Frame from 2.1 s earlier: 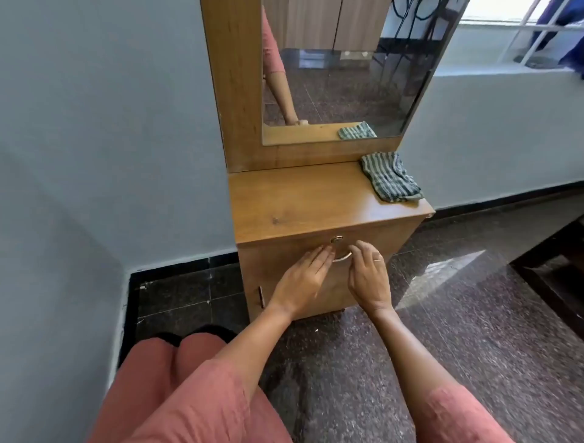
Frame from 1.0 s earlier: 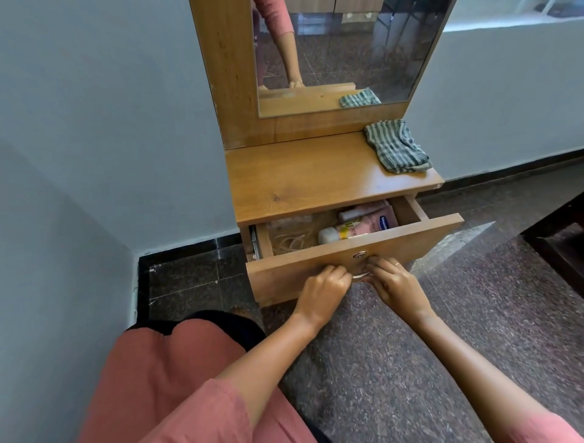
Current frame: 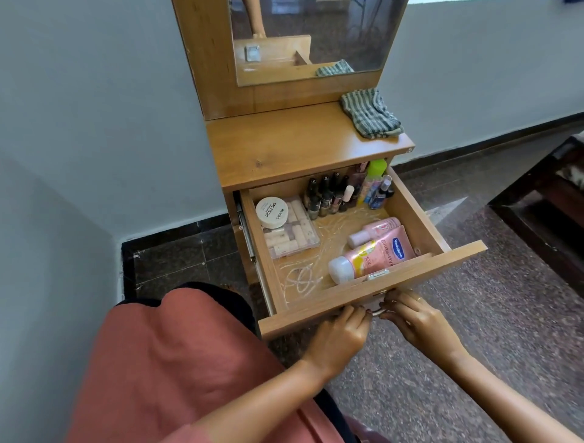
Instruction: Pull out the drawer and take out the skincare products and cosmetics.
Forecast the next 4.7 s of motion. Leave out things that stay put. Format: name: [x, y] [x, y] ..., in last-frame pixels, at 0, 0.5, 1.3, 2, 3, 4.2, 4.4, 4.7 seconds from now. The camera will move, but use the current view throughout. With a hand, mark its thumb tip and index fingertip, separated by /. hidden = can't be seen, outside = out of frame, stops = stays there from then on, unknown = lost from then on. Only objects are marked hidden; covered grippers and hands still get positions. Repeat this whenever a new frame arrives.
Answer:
pink Vaseline lotion tube: [374, 256] [374, 256] [374, 256] [381, 263] [370, 240] [306, 110] stops
small pink bottle with white cap: [375, 232] [375, 232] [375, 232] [375, 239] [377, 199] [327, 82] [323, 88] [316, 97]
left hand: [357, 330]/[365, 330] [366, 352]/[372, 343] [355, 255]/[355, 244] [358, 281]/[347, 264] [340, 251]/[336, 237] [284, 109]/[273, 110] [283, 107]/[273, 111] [280, 101]/[273, 106]
right hand: [384, 307]/[384, 305] [389, 317]/[389, 314] [385, 233]/[379, 228] [383, 236]/[367, 227] [385, 201]/[369, 197] [330, 106]/[331, 86] [329, 106]/[322, 83] [326, 110]/[316, 88]

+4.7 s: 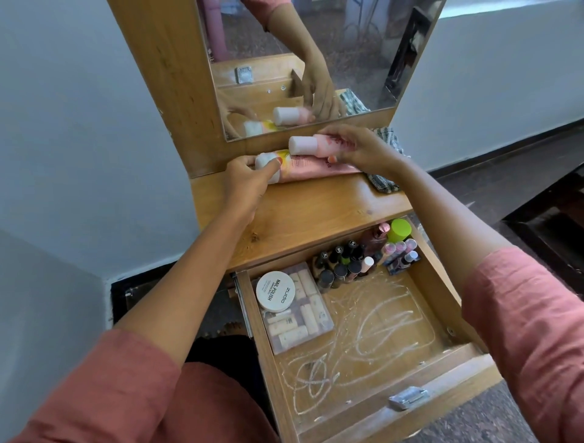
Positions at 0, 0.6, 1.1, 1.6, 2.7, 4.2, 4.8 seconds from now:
silver nail polish with wide black cap: hidden hidden hidden hidden [329, 278] [280, 182] [274, 181]
gold nail polish with wide black cap: hidden hidden hidden hidden [341, 273] [297, 174] [292, 180]
left hand: [278, 156]/[270, 159] [307, 150]/[300, 128] [310, 151]/[303, 125] [307, 164]/[302, 135] [334, 281]/[328, 262] [285, 178]/[283, 168] [276, 176]/[274, 153]
right hand: [333, 161]/[321, 134] [334, 165]/[325, 132] [343, 168]/[342, 132] [349, 166]/[350, 130] [343, 278]/[340, 258] [298, 172]/[296, 154] [295, 177]/[293, 157]

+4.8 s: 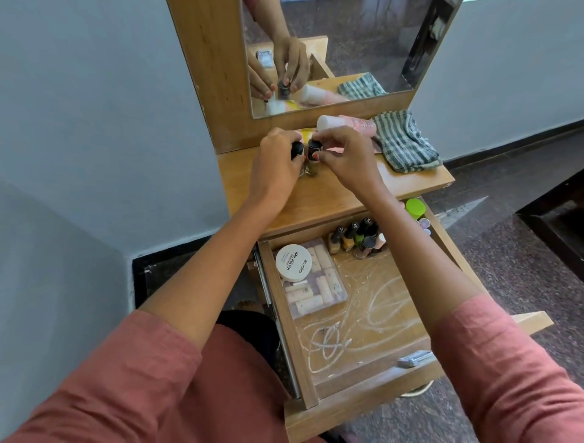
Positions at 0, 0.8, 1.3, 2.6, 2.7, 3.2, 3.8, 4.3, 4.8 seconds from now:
rose nail polish with wide black cap: [364, 247] [364, 247] [372, 243] [334, 153] stops
dark nail polish with white cap: [378, 244] [378, 244] [382, 242] [349, 158] [346, 156] [343, 154] stops
dark red nail polish with slim black cap: hidden hidden hidden [388, 241] [388, 241] [388, 241] [388, 241] [388, 241] [399, 233]
left hand: [300, 151]/[298, 129] [351, 227]/[357, 221] [372, 247]/[369, 238] [341, 138]/[335, 130] [339, 139]/[332, 133] [335, 138]/[328, 133] [371, 178]/[369, 164] [386, 239]/[387, 233] [396, 233]/[391, 231]
right hand: [317, 154]/[315, 134] [383, 224]/[375, 214] [389, 242]/[377, 230] [359, 137]/[350, 126] [355, 136]/[348, 125] [345, 136]/[342, 122] [389, 172]/[387, 155] [413, 228]/[402, 219] [409, 228]/[398, 224]

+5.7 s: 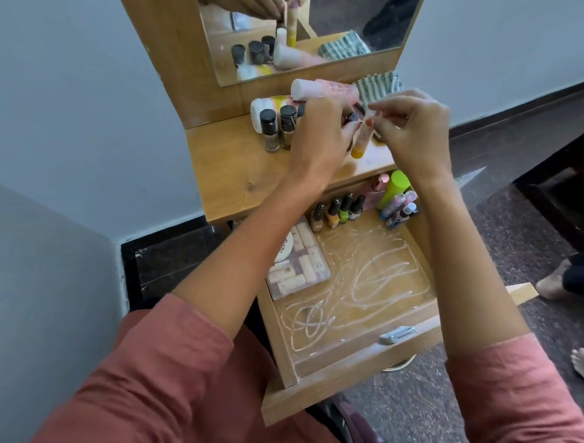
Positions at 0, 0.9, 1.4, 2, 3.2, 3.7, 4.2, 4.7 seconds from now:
dark red nail polish with slim black cap: [356, 114] [336, 113] [336, 109] [332, 116] stops
lip balm with yellow base: [363, 136] [345, 122] [344, 118] [347, 111] stops
small blue spray bottle: [401, 216] [401, 216] [401, 216] [401, 216] [410, 212] [405, 195] [376, 116] [362, 117]
peach lip gloss with black cap: hidden hidden hidden [407, 220] [418, 217] [414, 195] [390, 119] [371, 116]
left hand: [356, 115]/[351, 114] [333, 99]/[337, 87] [330, 97]/[334, 87] [365, 173]/[368, 164] [411, 211]/[410, 199] [408, 176]/[406, 175] [384, 76]/[382, 73] [370, 80]/[373, 75]
right hand: [372, 116]/[371, 99] [355, 101]/[350, 86] [350, 104]/[350, 84] [386, 154]/[385, 140] [422, 221]/[419, 212] [423, 190]/[415, 175] [396, 109]/[394, 91] [380, 108]/[370, 91]

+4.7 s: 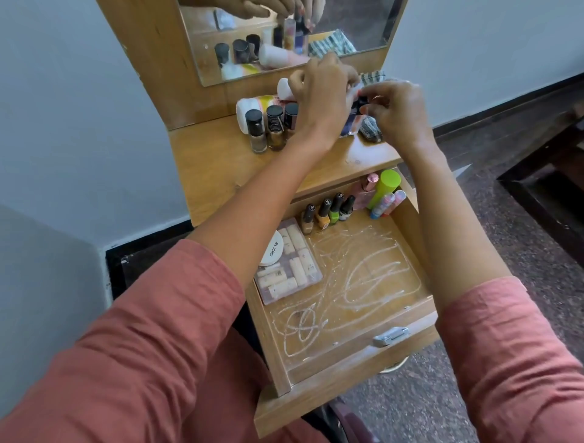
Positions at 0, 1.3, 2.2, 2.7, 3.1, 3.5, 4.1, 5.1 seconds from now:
lip balm with blue base: [382, 206] [382, 206] [389, 206] [366, 177] [287, 144] [264, 141] stops
lip balm with red base: [395, 202] [395, 202] [400, 204] [376, 182] [301, 143] [278, 139] stops
left hand: [357, 80]/[359, 74] [383, 188]/[382, 187] [394, 204]/[383, 204] [375, 176]/[368, 163] [301, 131]/[294, 123] [272, 127]/[266, 121] [263, 132]/[249, 108] [312, 216]/[313, 201]
right hand: [368, 108]/[358, 91] [415, 179]/[403, 172] [401, 209]/[400, 206] [374, 174]/[377, 151] [303, 135]/[306, 114] [278, 129]/[279, 107] [290, 140]/[295, 106] [334, 212]/[323, 203]

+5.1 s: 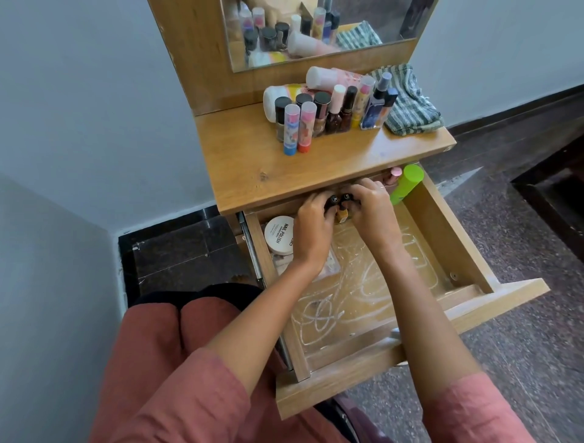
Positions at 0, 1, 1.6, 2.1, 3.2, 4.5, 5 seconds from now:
beige nail polish with black cap: [331, 204] [345, 114] [325, 131] hidden [318, 131] hidden hidden
orange nail polish with black cap: [344, 208] [358, 128] [339, 129] hidden [336, 127] hidden hidden
green nail polish with black cap: [355, 202] [355, 202] [355, 202] [355, 202] [364, 195] [366, 105] [364, 101]
grey nail polish with black cap: [366, 202] [366, 202] [366, 202] [366, 202] [369, 204] [372, 126] [368, 126]
left hand: [333, 207]/[335, 192] [355, 108]/[351, 93] [334, 103]/[333, 86] [350, 113]/[349, 94] [364, 197]/[368, 188] [368, 95]/[371, 83] [361, 95]/[367, 85]
right hand: [355, 204]/[344, 195] [368, 109]/[362, 83] [346, 108]/[340, 87] [372, 127]/[368, 104] [379, 196]/[370, 193] [381, 111]/[371, 92] [379, 110]/[367, 94]

